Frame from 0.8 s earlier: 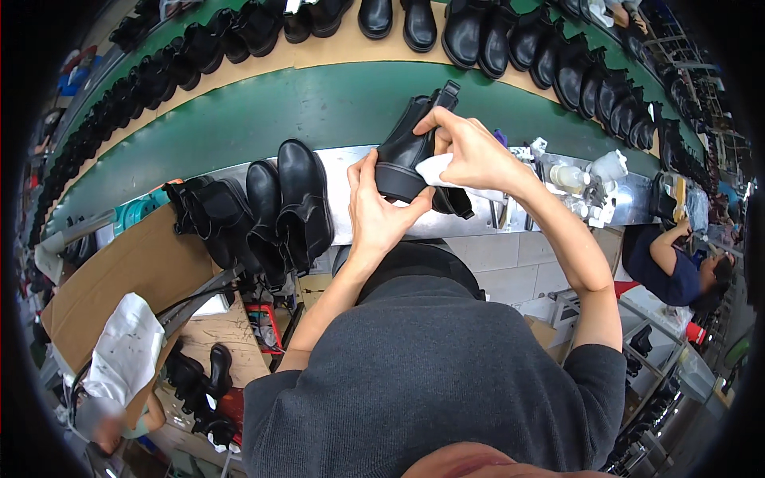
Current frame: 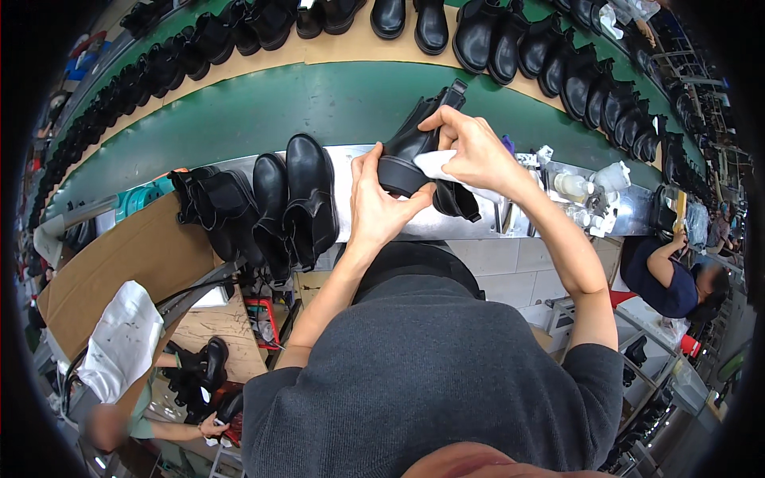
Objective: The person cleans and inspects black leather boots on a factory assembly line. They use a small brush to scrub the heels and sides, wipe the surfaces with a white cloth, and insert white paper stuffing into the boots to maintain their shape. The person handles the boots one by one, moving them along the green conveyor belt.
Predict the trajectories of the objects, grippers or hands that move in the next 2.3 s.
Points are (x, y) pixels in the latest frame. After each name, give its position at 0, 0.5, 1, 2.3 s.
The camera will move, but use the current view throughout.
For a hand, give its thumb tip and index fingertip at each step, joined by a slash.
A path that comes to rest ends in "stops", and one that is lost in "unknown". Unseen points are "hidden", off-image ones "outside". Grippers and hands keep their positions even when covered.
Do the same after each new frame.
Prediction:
white wiping cloth: (440, 166) (436, 157) (445, 142) (536, 184)
left hand: (427, 187)/(378, 146) (423, 180)/(374, 140) (438, 180)/(381, 144) (415, 155)/(378, 125)
right hand: (435, 162)/(427, 128) (432, 153)/(423, 124) (426, 134)/(434, 116) (551, 198)/(550, 192)

